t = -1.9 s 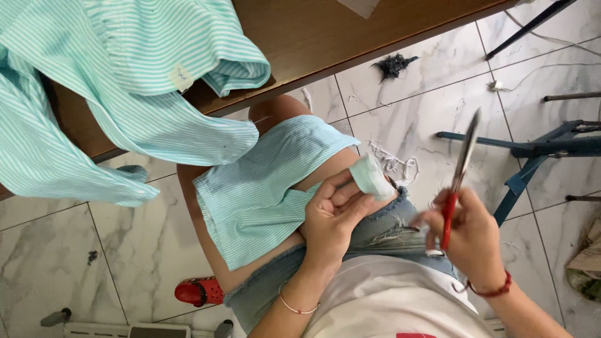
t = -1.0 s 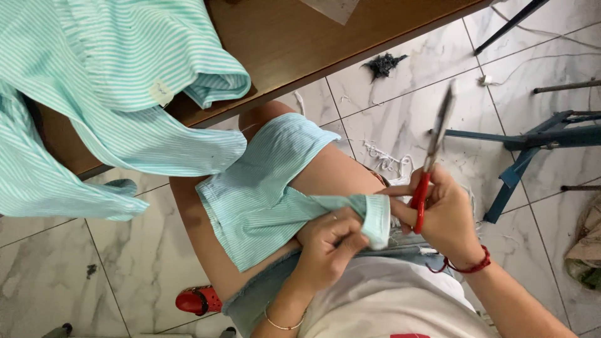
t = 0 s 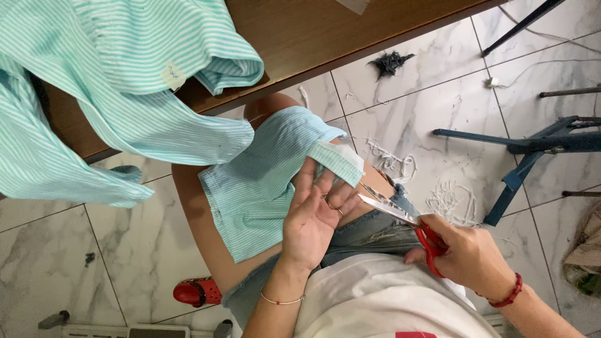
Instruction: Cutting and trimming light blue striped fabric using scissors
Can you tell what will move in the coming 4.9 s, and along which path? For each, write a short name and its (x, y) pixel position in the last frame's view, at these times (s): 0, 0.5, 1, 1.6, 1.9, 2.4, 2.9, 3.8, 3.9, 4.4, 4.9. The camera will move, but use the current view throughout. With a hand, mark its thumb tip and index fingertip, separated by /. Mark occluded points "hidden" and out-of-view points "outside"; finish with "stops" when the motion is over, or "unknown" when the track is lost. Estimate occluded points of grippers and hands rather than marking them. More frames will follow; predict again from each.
red-handled scissors: (414, 223) (410, 212) (408, 202) (406, 203) (406, 203) (405, 199) (443, 175) (411, 170) (420, 180) (417, 222) (416, 219)
left hand: (318, 186)/(327, 146) (303, 186)/(312, 145) (324, 194)/(326, 152) (331, 194)/(333, 152) (340, 201)/(346, 158) (342, 202)/(351, 162) (371, 214)/(368, 201) (359, 226)/(366, 192) (335, 217)/(340, 178) (296, 215)/(325, 158) (302, 225)/(327, 162)
right hand: (405, 259)/(424, 227) (399, 249)/(419, 218) (393, 233)/(420, 209) (398, 233)/(418, 214) (390, 237)/(417, 217) (394, 232)/(416, 209) (411, 203)/(426, 201) (388, 193)/(404, 175) (399, 213)/(418, 191) (408, 259)/(426, 225) (407, 253)/(429, 227)

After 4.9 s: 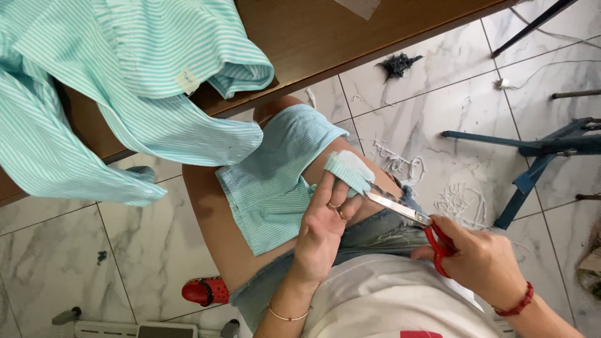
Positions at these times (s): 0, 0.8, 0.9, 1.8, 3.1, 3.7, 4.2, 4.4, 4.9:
red-handled scissors: (424, 220) (414, 204) (417, 200) (506, 163) (419, 213) (425, 213) (447, 217) (446, 218) (442, 216)
left hand: (310, 223)/(335, 162) (305, 208)/(342, 159) (306, 205)/(343, 161) (406, 273)/(395, 206) (353, 234)/(365, 174) (355, 223)/(367, 175) (400, 242)/(378, 187) (399, 241)/(375, 186) (400, 245)/(381, 187)
right hand: (415, 254)/(437, 228) (403, 230)/(425, 214) (403, 233)/(427, 213) (445, 197)/(482, 191) (405, 248)/(434, 223) (410, 242)/(436, 234) (431, 248)/(464, 230) (432, 250)/(466, 234) (434, 245)/(463, 236)

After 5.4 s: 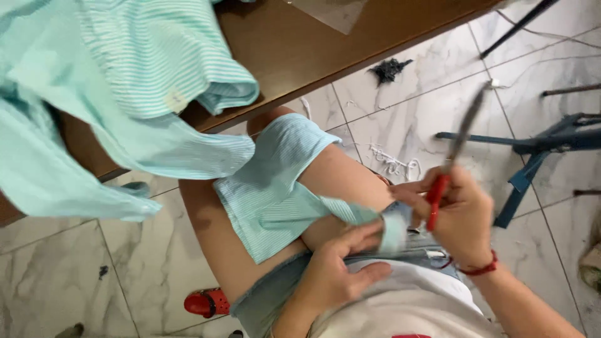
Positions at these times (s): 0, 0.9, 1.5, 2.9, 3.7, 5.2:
red-handled scissors: (447, 166) (457, 177) (409, 200) (423, 205) (413, 210) (426, 158)
light blue striped garment: (278, 190) (270, 165) (284, 201) (277, 192) (278, 194) (286, 194)
left hand: (390, 268)/(384, 221) (315, 178)/(323, 183) (371, 249)/(353, 240) (363, 185)/(359, 172) (373, 193)/(355, 157) (372, 232)/(368, 242)
right hand: (395, 192)/(423, 191) (427, 208)/(445, 200) (392, 236)/(410, 222) (407, 243)/(428, 215) (400, 243)/(423, 217) (388, 196)/(405, 187)

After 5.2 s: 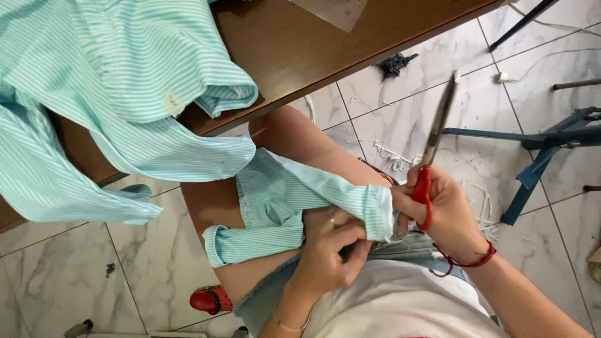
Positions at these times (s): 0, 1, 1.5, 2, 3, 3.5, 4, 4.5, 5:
red-handled scissors: (428, 158) (412, 156) (412, 213) (407, 204) (406, 197) (404, 196) (406, 199) (402, 195) (434, 172)
light blue striped garment: (286, 197) (281, 195) (267, 196) (263, 195) (261, 196) (263, 198) (266, 199) (271, 198) (273, 198)
left hand: (373, 235)/(370, 245) (347, 210)/(348, 172) (309, 186)/(318, 152) (303, 184)/(310, 151) (294, 179)/(310, 155) (305, 183)/(321, 155) (316, 188)/(326, 154) (327, 190)/(336, 156) (350, 197)/(352, 172)
right hand: (390, 197)/(407, 188) (379, 186)/(399, 165) (407, 250)/(429, 223) (400, 241)/(420, 212) (401, 230)/(424, 206) (397, 231)/(420, 203) (401, 235)/(423, 209) (395, 230)/(417, 205) (405, 205)/(423, 197)

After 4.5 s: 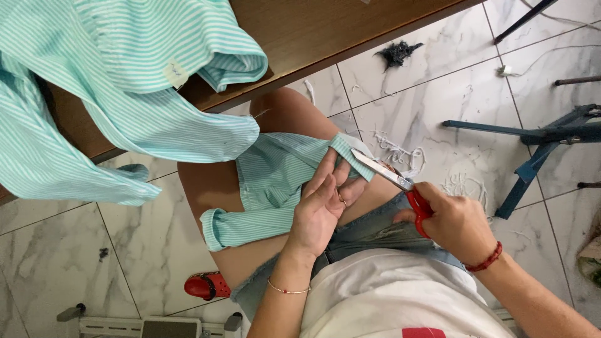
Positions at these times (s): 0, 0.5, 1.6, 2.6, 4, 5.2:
red-handled scissors: (406, 185) (441, 162) (426, 151) (424, 197) (443, 191) (448, 193)
light blue striped garment: (273, 183) (274, 183) (283, 187) (287, 184) stops
left hand: (332, 175)/(341, 141) (356, 183)/(357, 158) (378, 210)/(384, 176) (378, 202)/(361, 149) (385, 212)/(362, 152) (380, 223)/(357, 144)
right hand: (396, 220)/(420, 195) (409, 194)/(427, 186) (396, 171)/(413, 156) (407, 229)/(439, 218) (420, 221)/(447, 203) (421, 225)/(446, 202)

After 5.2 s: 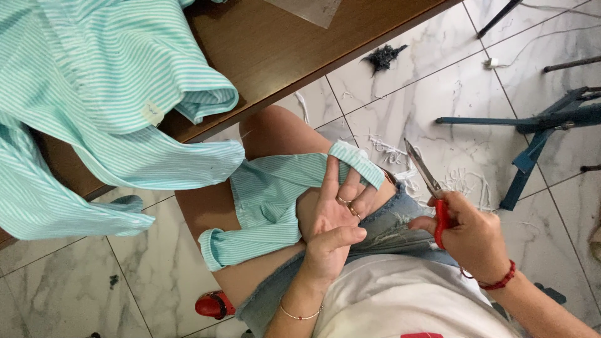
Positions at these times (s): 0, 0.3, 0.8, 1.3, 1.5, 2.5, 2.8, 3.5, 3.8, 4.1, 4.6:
red-handled scissors: (437, 192) (427, 202) (424, 200) (436, 175) (492, 151) (409, 164) (403, 196) (437, 208) (436, 209) (434, 210) (452, 205)
left hand: (363, 231)/(335, 155) (360, 229)/(331, 151) (370, 229)/(338, 156) (385, 239)/(362, 168) (376, 234)/(358, 169) (334, 212)/(340, 226) (335, 213)/(334, 224) (343, 205)/(351, 212) (343, 203)/(353, 211) (345, 203)/(354, 213) (357, 199)/(351, 214)
right hand: (414, 226)/(436, 201) (411, 230)/(440, 215) (412, 227)/(438, 210) (389, 189)/(424, 193) (425, 157)/(455, 159) (376, 214)/(398, 188) (384, 238)/(400, 215) (432, 237)/(443, 201) (432, 237)/(444, 203) (429, 236)/(440, 203) (437, 233)/(450, 213)

